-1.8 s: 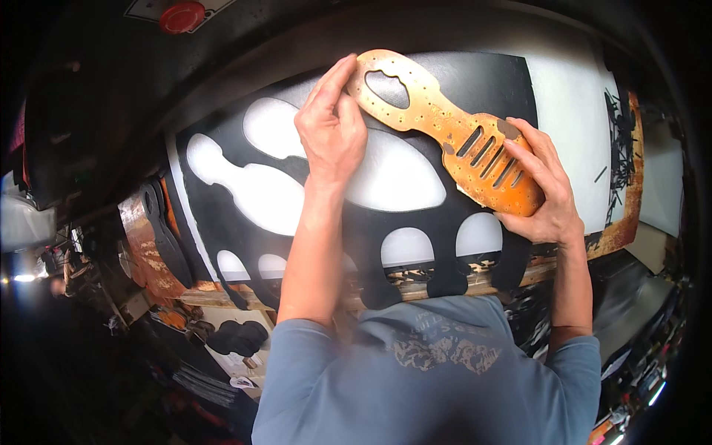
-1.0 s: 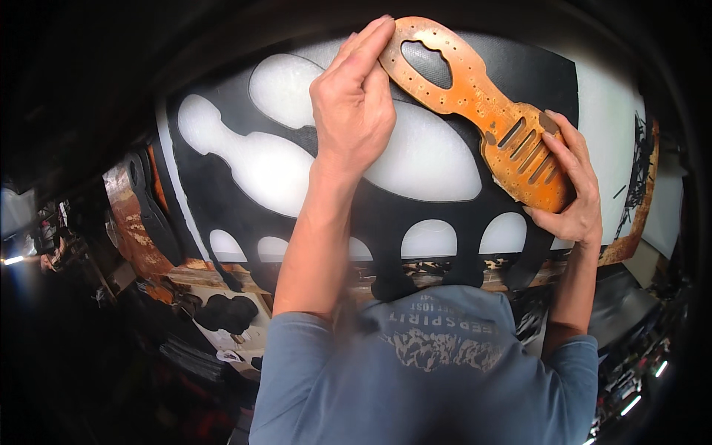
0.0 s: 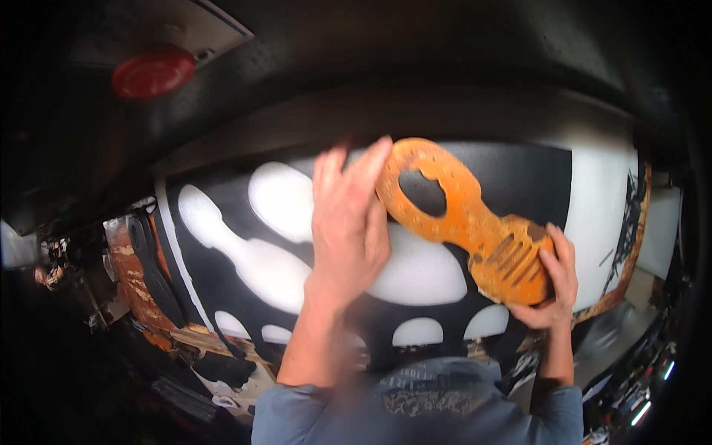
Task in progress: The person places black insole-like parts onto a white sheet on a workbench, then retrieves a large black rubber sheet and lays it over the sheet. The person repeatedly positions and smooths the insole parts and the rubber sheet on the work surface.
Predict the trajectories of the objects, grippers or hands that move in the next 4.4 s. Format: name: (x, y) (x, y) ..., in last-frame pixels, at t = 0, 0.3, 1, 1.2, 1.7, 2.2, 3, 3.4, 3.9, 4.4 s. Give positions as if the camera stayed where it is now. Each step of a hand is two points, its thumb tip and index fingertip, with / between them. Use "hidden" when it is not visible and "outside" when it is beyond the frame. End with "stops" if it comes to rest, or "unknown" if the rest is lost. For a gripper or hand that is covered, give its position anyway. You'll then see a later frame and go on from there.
orange sole-shaped cutting die: (481, 231) (480, 221) (481, 220) (498, 229) (498, 229) (498, 229) (498, 229) (498, 229) (498, 229) (478, 205)
left hand: (370, 195)/(387, 147) (372, 191)/(389, 139) (345, 163)/(351, 112) (330, 164)/(337, 108) (428, 350)/(434, 352) (426, 328)/(424, 334) (439, 321)/(429, 321) (445, 323)/(434, 323) (445, 335)/(438, 338) (379, 185)/(374, 141)
right hand: (508, 301)/(539, 247) (508, 293)/(537, 244) (519, 287)/(566, 248) (540, 285)/(571, 254) (564, 265)/(578, 246) (607, 284)/(606, 274) (555, 285)/(551, 280) (558, 287)/(555, 285) (570, 293)/(571, 283) (499, 269)/(499, 215)

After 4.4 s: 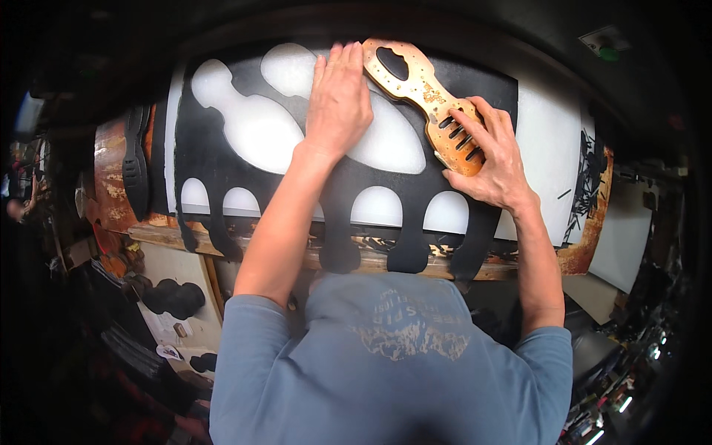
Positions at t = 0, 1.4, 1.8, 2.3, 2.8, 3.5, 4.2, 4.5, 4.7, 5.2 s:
orange sole-shaped cutting die: (436, 107) (513, 188) (552, 180) (538, 170) (544, 171) (475, 188) stops
black slotted rubber insole: hidden (511, 169) (374, 136) (359, 138) (182, 147) (141, 202) (132, 229) (128, 184) (129, 164) (139, 155)
left hand: (359, 76)/(361, 43) (441, 209)/(449, 198) (322, 176)/(329, 158) (325, 170)/(326, 146) (193, 164)/(192, 142) (182, 203)/(189, 174) (186, 224)/(191, 197) (152, 189)/(149, 168) (135, 183)/(131, 170) (138, 197)/(128, 193)
right hand: (455, 171)/(452, 110) (538, 223)/(512, 184) (542, 217)/(551, 185) (547, 190)/(555, 175) (552, 190)/(557, 180) (375, 197)/(380, 162) (247, 173)/(248, 178) (369, 153)/(373, 175) (375, 165)/(382, 183) (362, 163)/(372, 181)

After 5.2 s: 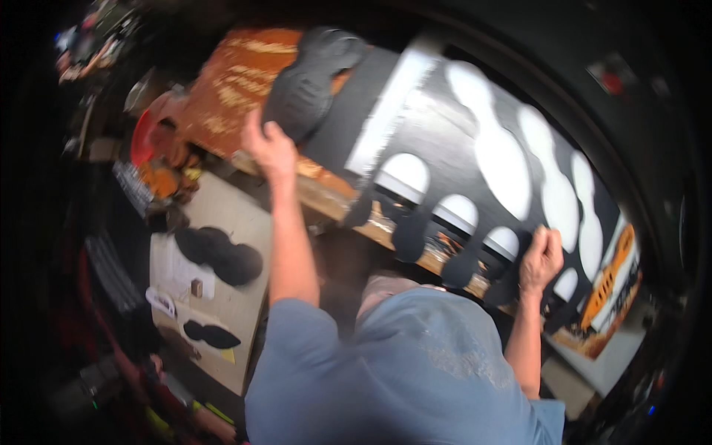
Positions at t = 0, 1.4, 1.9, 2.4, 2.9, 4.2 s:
orange sole-shaped cutting die: (610, 278) (657, 334) (635, 299) (661, 338) (628, 289) (603, 267)
black slotted rubber insole: (311, 80) (380, 91) stops
left hand: (267, 123)/(253, 111) (531, 196)/(543, 181) (530, 193)/(539, 183) (530, 193)/(539, 183) (532, 193)/(540, 186) (530, 190)/(535, 182)
right hand: (540, 227)/(537, 243) (640, 367)/(651, 316) (629, 316)/(625, 284) (633, 376)/(656, 328) (623, 307)/(614, 279) (610, 283)/(616, 271)

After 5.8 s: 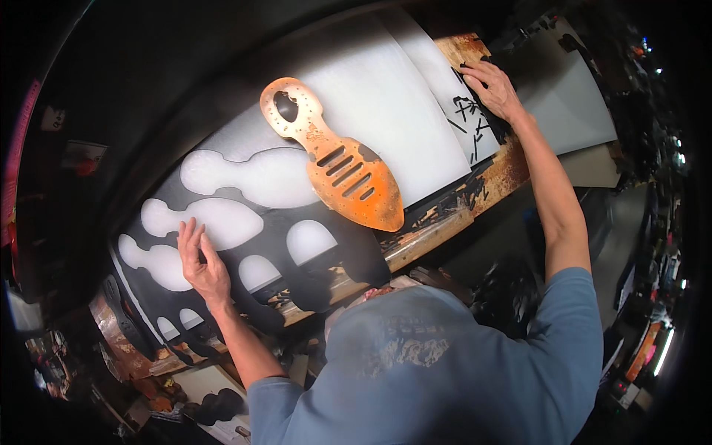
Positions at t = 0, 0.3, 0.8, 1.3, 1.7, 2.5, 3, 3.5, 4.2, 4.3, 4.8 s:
pile of black rubber scraps: (489, 111) (487, 112) (498, 114) (514, 105) (524, 98) hidden hidden hidden hidden hidden hidden
bunch of thin black rubber offcuts: hidden hidden hidden hidden hidden hidden (467, 185) (450, 195) (451, 206) (446, 208) (487, 187)
left hand: (204, 239)/(202, 228) (286, 230)/(272, 203) (496, 156)/(466, 119) (495, 130)/(477, 97) (515, 106)/(509, 72) (470, 138)/(466, 116) (463, 201)/(463, 182) (429, 217)/(405, 214) (444, 223)/(434, 208) (444, 222)/(432, 207) (484, 200)/(484, 181)
right hand: (467, 79)/(463, 68) (452, 81)/(446, 66) (448, 94)/(441, 83) (477, 96)/(469, 91) (502, 73)/(494, 67) (486, 129)/(477, 111) (456, 100)/(446, 87) (487, 149)/(485, 142) (473, 209)/(463, 200) (470, 214)/(458, 202) (492, 194)/(485, 183)

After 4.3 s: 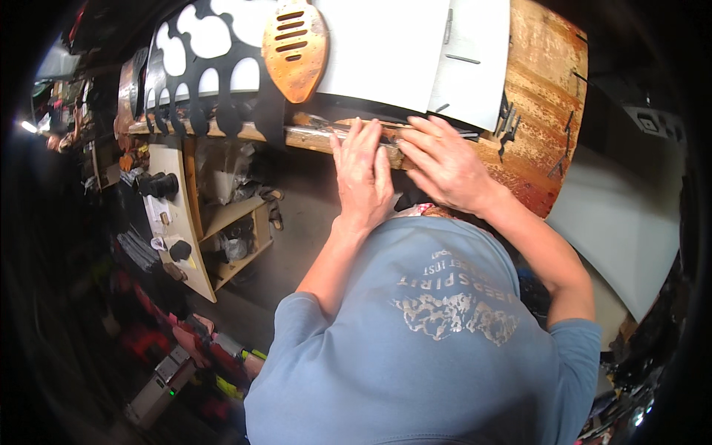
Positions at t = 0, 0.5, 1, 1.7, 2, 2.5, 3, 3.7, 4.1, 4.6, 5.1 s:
bunch of thin black rubber offcuts: (392, 139) (459, 165) (501, 136) (512, 124) (521, 146) (534, 152) (564, 150) hidden hidden hidden hidden
left hand: (382, 152)/(377, 126) (446, 175)/(457, 153) (464, 183)/(477, 156) (470, 187)/(486, 163) (480, 192)/(497, 163) (512, 211)/(521, 146) (558, 176)/(566, 123) (546, 105)/(548, 61) (487, 88)/(478, 45) (506, 170)/(515, 140) (254, 66)/(240, 54)
right hand: (416, 170)/(406, 143) (460, 179)/(459, 159) (485, 134)/(502, 93) (502, 133)/(506, 90) (504, 96)/(508, 66) (592, 155)/(589, 145) (575, 208)/(567, 202) (569, 220)/(561, 215) (558, 111)/(571, 95) (555, 82)/(561, 67) (347, 62)/(363, 10)

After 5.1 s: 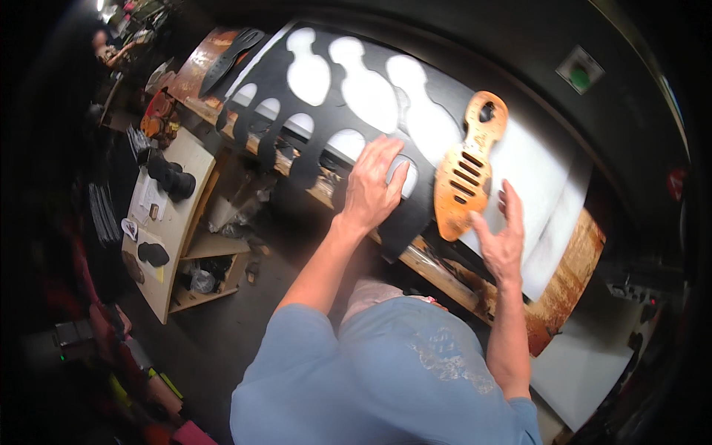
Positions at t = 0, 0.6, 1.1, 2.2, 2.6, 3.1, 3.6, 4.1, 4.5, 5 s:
orange sole-shaped cutting die: (471, 165) (510, 184) (573, 262) (559, 282) stops
black rubber sheet with cutouts: (339, 120) (339, 120) (339, 120) (322, 123) (316, 147) (346, 202) (370, 299) (368, 349) (333, 417) outside
left hand: (409, 170)/(404, 148) (395, 156)/(390, 133) (286, 108)/(270, 96) (259, 93)/(245, 82) (243, 110)/(246, 106) (266, 149)/(271, 148) (306, 268)/(315, 268) (341, 271)/(345, 270) (358, 340)/(363, 345) outside
right hand: (476, 218)/(508, 186) (507, 225)/(529, 191) (547, 285)/(570, 275) (471, 224)/(472, 224) (435, 270)/(432, 275) (410, 319)/(406, 313) (376, 361)/(366, 361) (344, 433)/(340, 426) outside outside

